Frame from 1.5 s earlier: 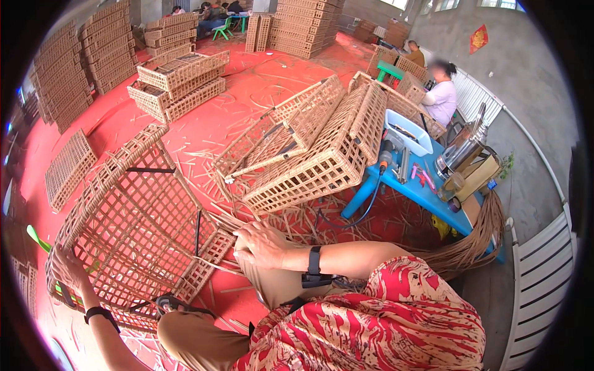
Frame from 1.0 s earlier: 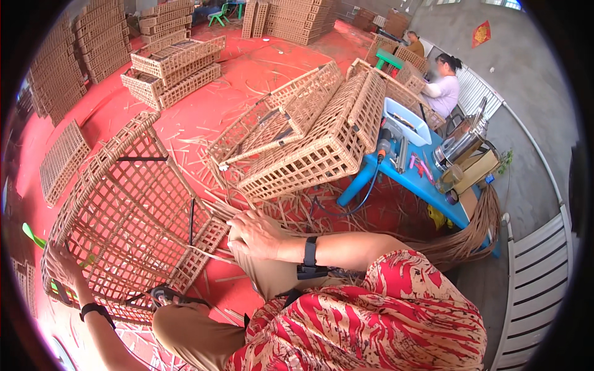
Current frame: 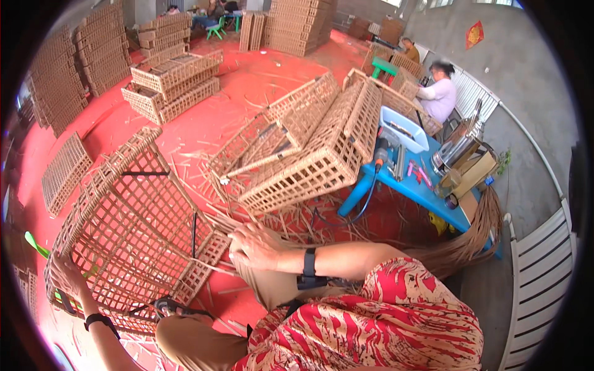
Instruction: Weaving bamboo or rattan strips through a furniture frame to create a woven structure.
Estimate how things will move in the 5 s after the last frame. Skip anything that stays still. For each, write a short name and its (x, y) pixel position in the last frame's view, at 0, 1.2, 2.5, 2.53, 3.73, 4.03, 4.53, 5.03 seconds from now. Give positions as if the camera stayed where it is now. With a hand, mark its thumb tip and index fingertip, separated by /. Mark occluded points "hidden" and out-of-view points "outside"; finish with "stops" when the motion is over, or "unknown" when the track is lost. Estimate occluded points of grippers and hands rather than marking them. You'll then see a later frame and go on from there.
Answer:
left hand: (62, 258)/(52, 251) (65, 260)/(54, 249) (65, 270)/(58, 262) (66, 265)/(59, 256) (66, 257)/(54, 248) stops

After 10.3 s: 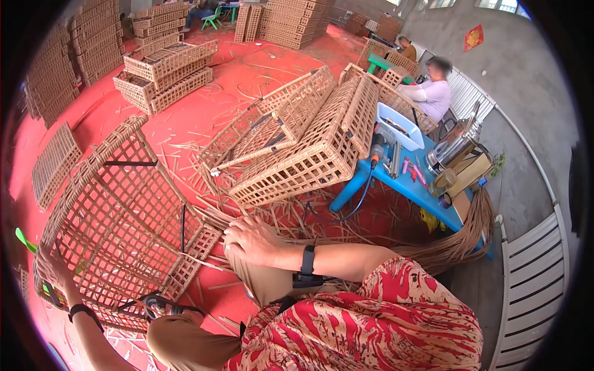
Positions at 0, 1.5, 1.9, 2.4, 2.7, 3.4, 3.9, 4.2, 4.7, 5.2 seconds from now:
large woven rattan basket frame with black braces: (122, 231) (120, 229) (127, 234) (137, 254) (140, 249) (114, 246) (86, 259) (103, 239) (102, 245) (102, 248)
left hand: (48, 250)/(38, 240) (56, 258)/(39, 239) (64, 243)/(54, 231) (64, 233)/(51, 221) (63, 228)/(50, 216) (55, 245)/(45, 228) (51, 241)/(39, 229) (57, 244)/(49, 241) (70, 226)/(65, 227) (70, 229)/(71, 230)
right hand: (234, 245)/(231, 233) (235, 239)/(233, 229) (227, 227)/(225, 218) (230, 229)/(226, 217) (240, 219)/(239, 212) (165, 228)/(162, 224) (71, 214)/(72, 204) (66, 204)/(68, 203) (65, 208)/(65, 205) (65, 208)/(65, 202)

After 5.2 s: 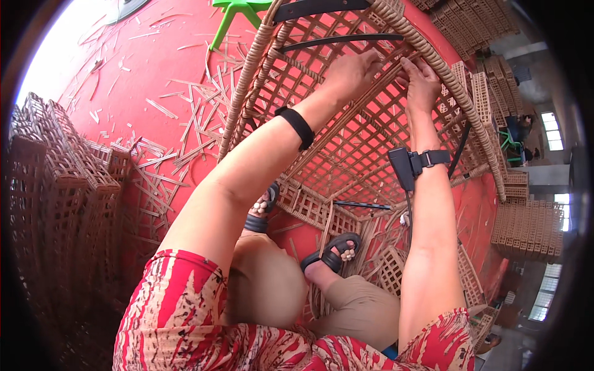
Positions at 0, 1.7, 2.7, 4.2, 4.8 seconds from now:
large woven rattan basket frame with black braces: (353, 116) (352, 110) (345, 107) (362, 133) (368, 138)
long thin rattan strip: (332, 199) (332, 199) (331, 198) (317, 129) (304, 129)
left hand: (381, 66)/(374, 64) (411, 62)/(406, 63) (407, 56)/(408, 65) (394, 90)/(379, 82) (312, 208)/(313, 194)
right hand: (404, 58)/(406, 57) (418, 69)/(409, 70) (412, 59)/(407, 56) (394, 67)/(394, 60) (376, 72)/(385, 67)

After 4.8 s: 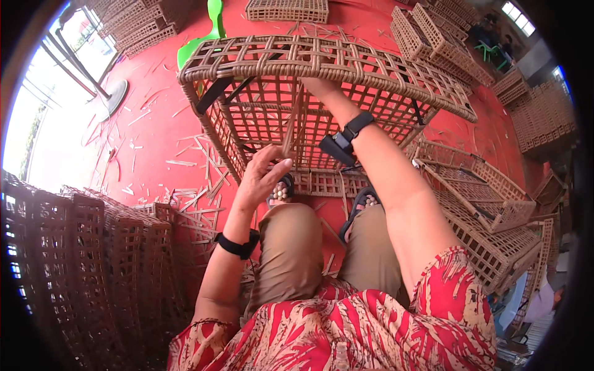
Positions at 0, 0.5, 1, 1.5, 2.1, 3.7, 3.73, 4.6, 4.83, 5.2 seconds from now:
large woven rattan basket frame with black braces: (316, 107) (313, 104) (320, 102) (330, 105) (341, 112) (332, 106) (334, 105) (322, 110) stops
long thin rattan strip: (291, 130) (189, 156) (287, 158) (294, 133) hidden hidden hidden (242, 157) (222, 181) (282, 164)
left hand: (290, 162)/(291, 156) (114, 304)/(140, 284) (203, 215)/(199, 214) (294, 73)/(297, 65) (280, 78)/(278, 60) (269, 80)/(269, 69) (270, 79)/(270, 68) (209, 227)/(203, 226) (174, 286)/(169, 286) (197, 234)/(193, 230)
right hand: (293, 64)/(299, 57) (302, 44)/(307, 38) (318, 60)/(316, 61) (321, 66)/(317, 68) (315, 63)/(316, 67) (287, 70)/(290, 68) (290, 69)/(291, 66) (290, 77)/(297, 72) (295, 78)/(300, 71) (308, 74)/(305, 68)

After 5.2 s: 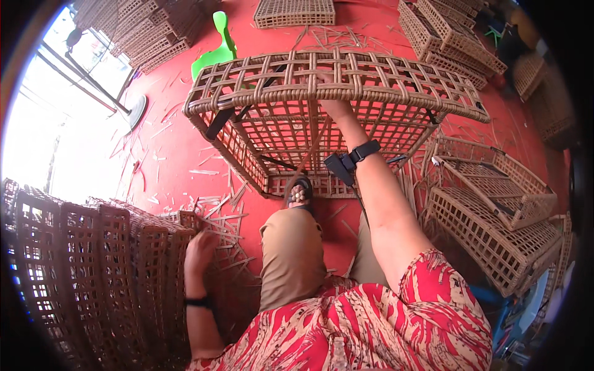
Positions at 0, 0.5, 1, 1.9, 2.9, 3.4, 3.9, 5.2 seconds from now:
large woven rattan basket frame with black braces: (325, 116) (362, 119) (347, 118) (334, 120) (341, 119) (354, 128) (346, 123) (319, 131)
long thin rattan strip: (297, 172) hidden hidden hidden (325, 166) hidden hidden (236, 217)
left hand: (217, 240)/(214, 236) (299, 104)/(304, 88) (282, 104)/(283, 89) (280, 122)/(279, 110) (228, 240)/(225, 231) (277, 125)/(276, 109) (287, 120)/(282, 105) (210, 284)/(203, 281)
right hand: (312, 82)/(308, 76) (326, 93)/(322, 90) (311, 109)/(304, 105) (288, 106)/(289, 103) (326, 99)/(328, 95) (316, 116)/(313, 105) (306, 130)/(303, 120) (317, 104)/(319, 91)

